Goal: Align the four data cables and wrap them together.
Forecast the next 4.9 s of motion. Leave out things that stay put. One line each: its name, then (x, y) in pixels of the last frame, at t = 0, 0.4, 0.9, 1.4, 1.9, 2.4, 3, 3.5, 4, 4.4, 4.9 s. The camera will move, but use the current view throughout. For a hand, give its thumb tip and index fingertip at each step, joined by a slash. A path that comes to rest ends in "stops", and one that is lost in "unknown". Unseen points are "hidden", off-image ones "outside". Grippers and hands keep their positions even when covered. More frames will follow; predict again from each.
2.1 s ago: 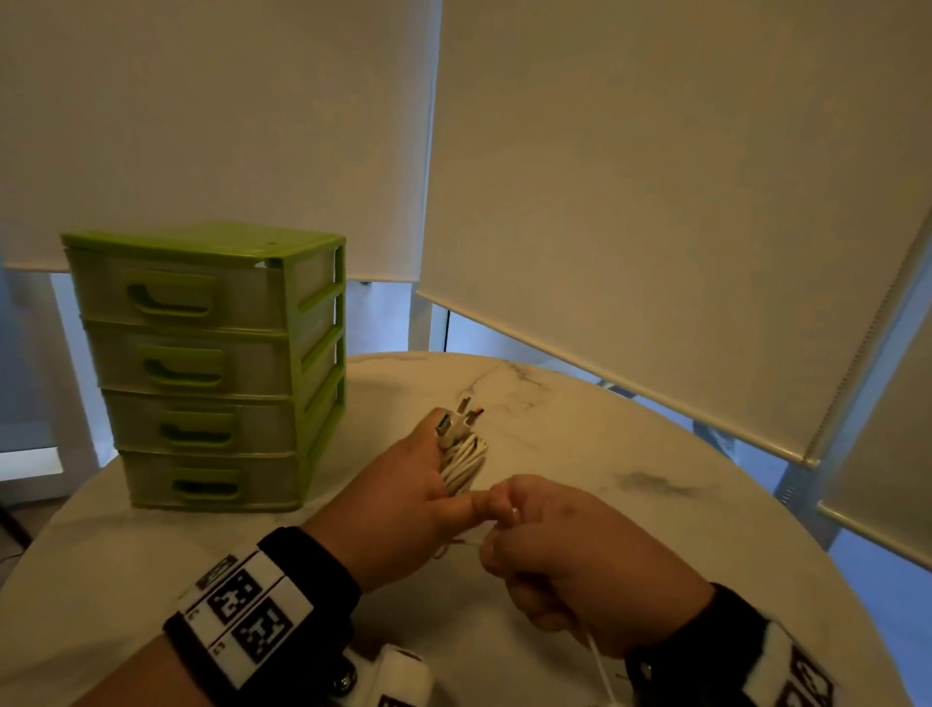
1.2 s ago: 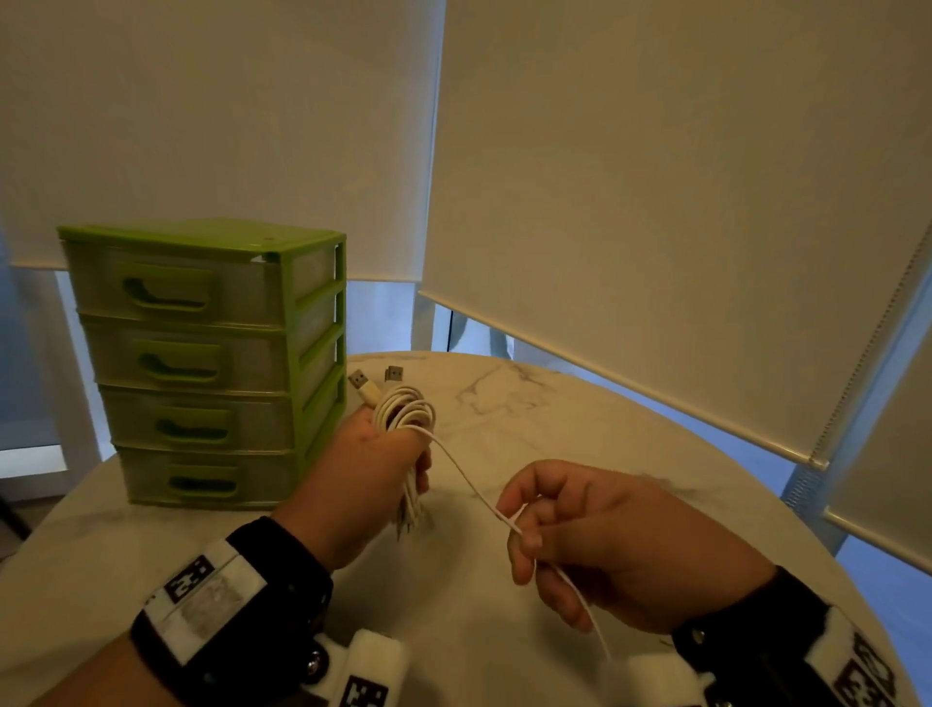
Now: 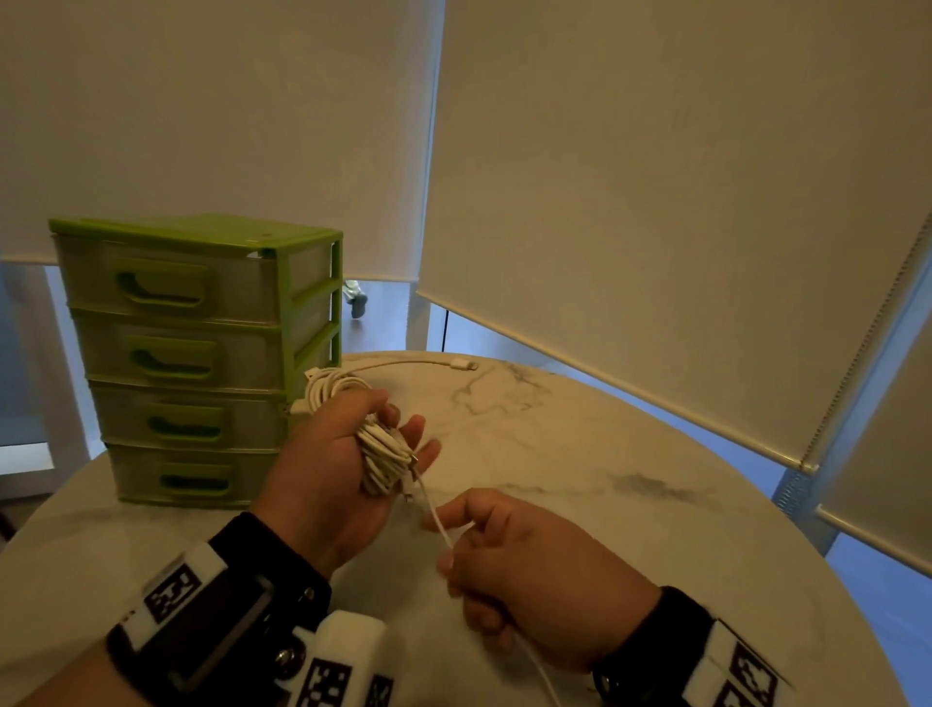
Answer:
bundle of white data cables: (367, 434) (418, 446) (435, 500) (441, 502) (435, 465) (454, 467) (387, 411) (447, 476) (403, 444) (437, 487) (421, 475)
left hand: (384, 389)/(384, 409) (476, 453)/(451, 428) (488, 473)/(477, 501) (458, 534)/(494, 500) (454, 479)/(506, 449) (497, 499)/(515, 458) (440, 403)/(425, 427) (505, 519)/(480, 444) (431, 473)/(442, 459) (464, 482)/(505, 445) (440, 460)/(468, 444)
right hand: (446, 562)/(422, 537) (463, 503)/(447, 507) (461, 492)/(457, 482) (500, 473)/(499, 473) (477, 460)/(468, 518) (486, 447)/(476, 525) (429, 596)/(383, 542) (453, 541)/(468, 550) (493, 542)/(492, 516) (496, 459)/(489, 496) (468, 470)/(477, 514)

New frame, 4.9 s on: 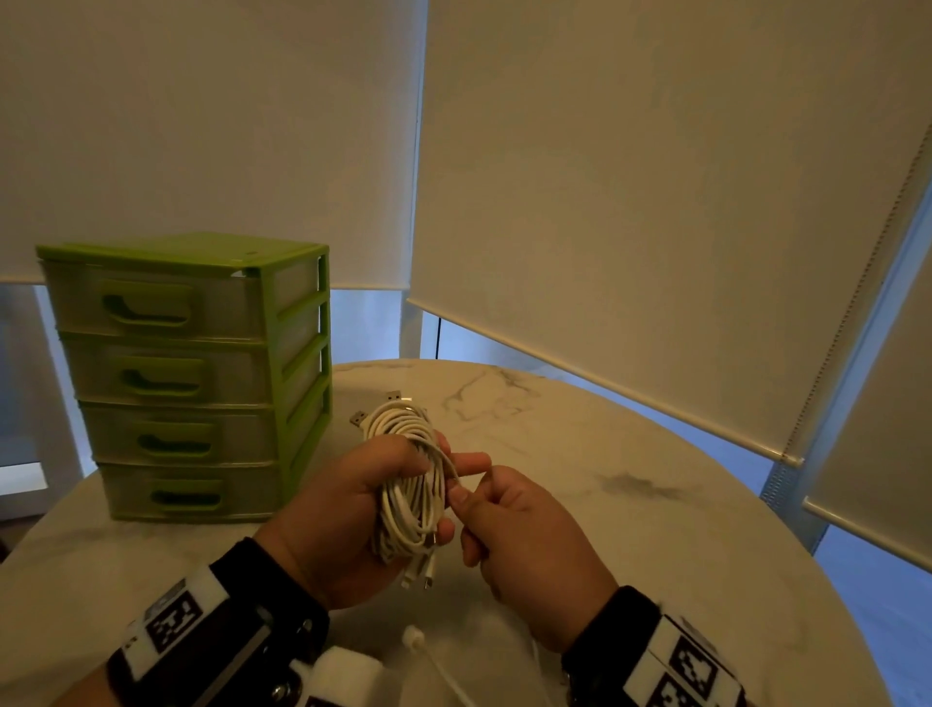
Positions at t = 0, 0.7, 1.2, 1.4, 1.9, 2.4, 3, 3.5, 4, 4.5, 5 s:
bundle of white data cables: (408, 484) (351, 433) (442, 505) (444, 513) (421, 503) (432, 500) (413, 477) (372, 454) (393, 455) (431, 484) (398, 475)
left hand: (425, 468)/(453, 451) (387, 404)/(388, 419) (493, 569)/(490, 489) (463, 579)/(481, 534) (445, 542)/(464, 505) (462, 525)/(484, 468) (427, 472)/(479, 449) (398, 411)/(401, 429) (434, 413)/(420, 454) (474, 438)/(462, 467) (408, 405)/(422, 444)
right hand: (454, 477)/(464, 520) (410, 599)/(399, 575) (481, 541)/(465, 535) (461, 531)/(479, 495) (483, 454)/(468, 439) (486, 452)/(524, 486) (472, 483)/(472, 488) (401, 574)/(416, 497) (427, 510)/(419, 505) (443, 509)/(442, 466) (403, 556)/(401, 529)

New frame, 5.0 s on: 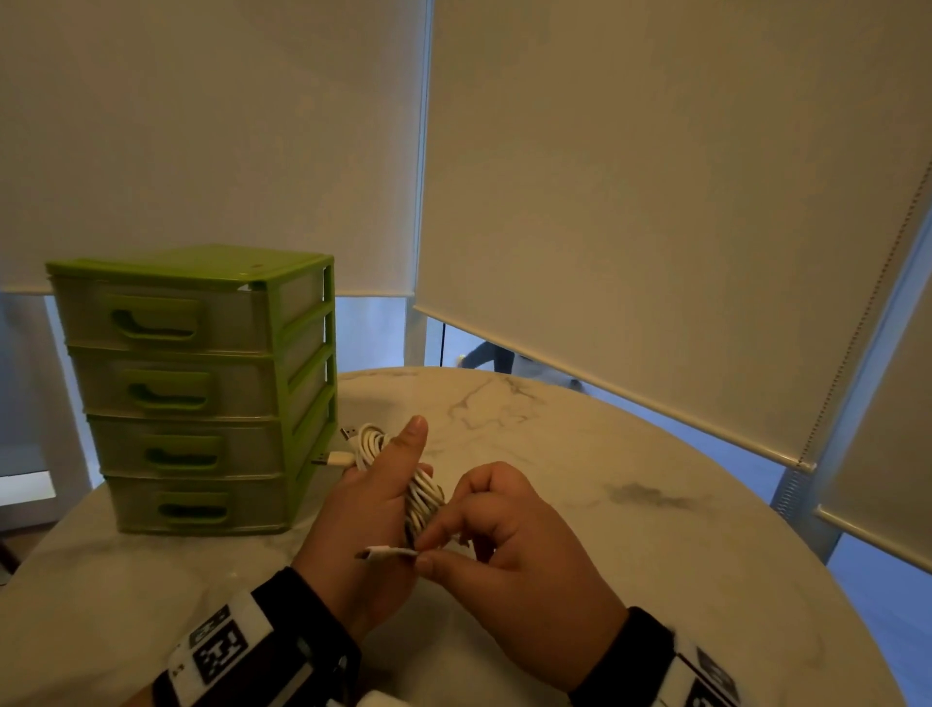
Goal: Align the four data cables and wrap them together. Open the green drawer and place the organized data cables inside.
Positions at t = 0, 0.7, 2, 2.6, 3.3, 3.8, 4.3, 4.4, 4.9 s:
bundle of white data cables: (405, 488) (448, 498) (381, 448) outside outside (31, 492) (97, 498) (130, 530) (181, 502)
translucent drawer with green handle: (197, 506) (197, 506) (197, 506) (174, 510) (128, 575) (150, 607) (142, 643) (148, 644) (191, 644)
left hand: (415, 417)/(428, 455) (505, 499)/(490, 487) (423, 468)/(391, 409) (102, 527)/(109, 529) (131, 502)/(139, 490) (146, 523)/(159, 509) (185, 534)/(182, 503) (196, 555)/(192, 519) (233, 537)/(186, 487)
right hand: (410, 571)/(409, 544) (492, 520)/(462, 511) (409, 606)/(468, 417) (202, 509)/(167, 531) (136, 584)/(70, 607) (233, 506)/(249, 481) (175, 638)/(238, 483) (172, 638)/(243, 482) (197, 620)/(254, 473)

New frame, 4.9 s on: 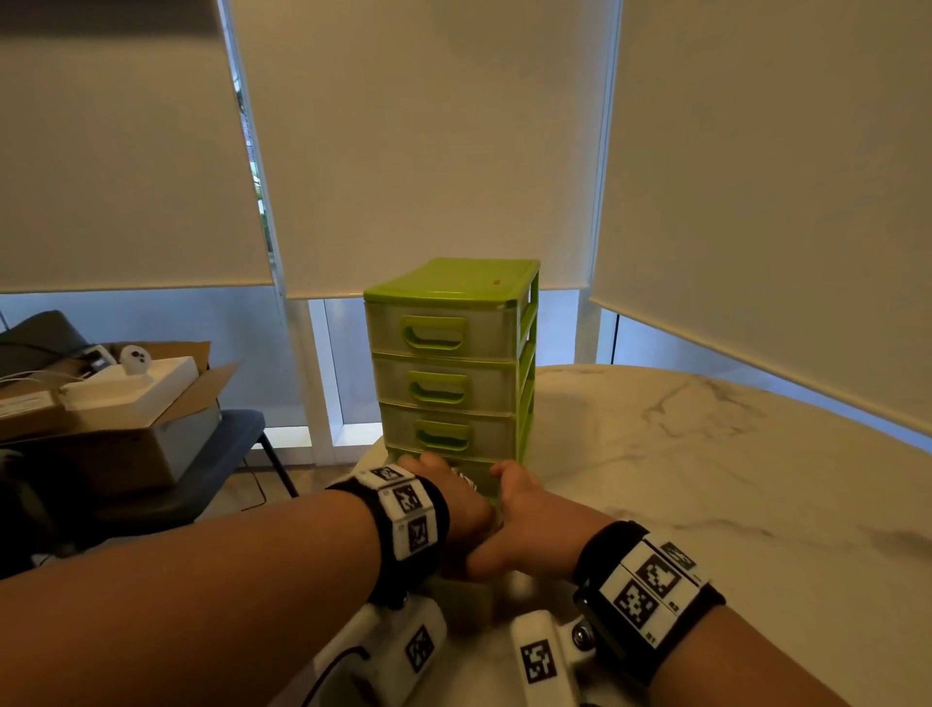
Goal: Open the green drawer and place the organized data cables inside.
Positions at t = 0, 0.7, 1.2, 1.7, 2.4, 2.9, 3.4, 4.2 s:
bundle of white data cables: (465, 484) (458, 508) (441, 515) (423, 492) (423, 492) (423, 492) hidden hidden
translucent drawer with green handle: (454, 590) (439, 583) (427, 581) (431, 577) (441, 556) (447, 502) (443, 488) (462, 473)
left hand: (473, 511)/(435, 464) (475, 478)/(427, 447) (471, 480)/(440, 447) (400, 632)/(445, 482) (448, 576)/(451, 471) (457, 510)/(406, 411) (429, 485)/(403, 415) (440, 480)/(430, 422)
right hand: (464, 575)/(485, 460) (462, 571)/(486, 462) (453, 577)/(484, 467) (489, 450)/(518, 399) (485, 451)/(498, 404) (464, 479)/(497, 415) (482, 487)/(500, 421) (502, 473)/(515, 416)

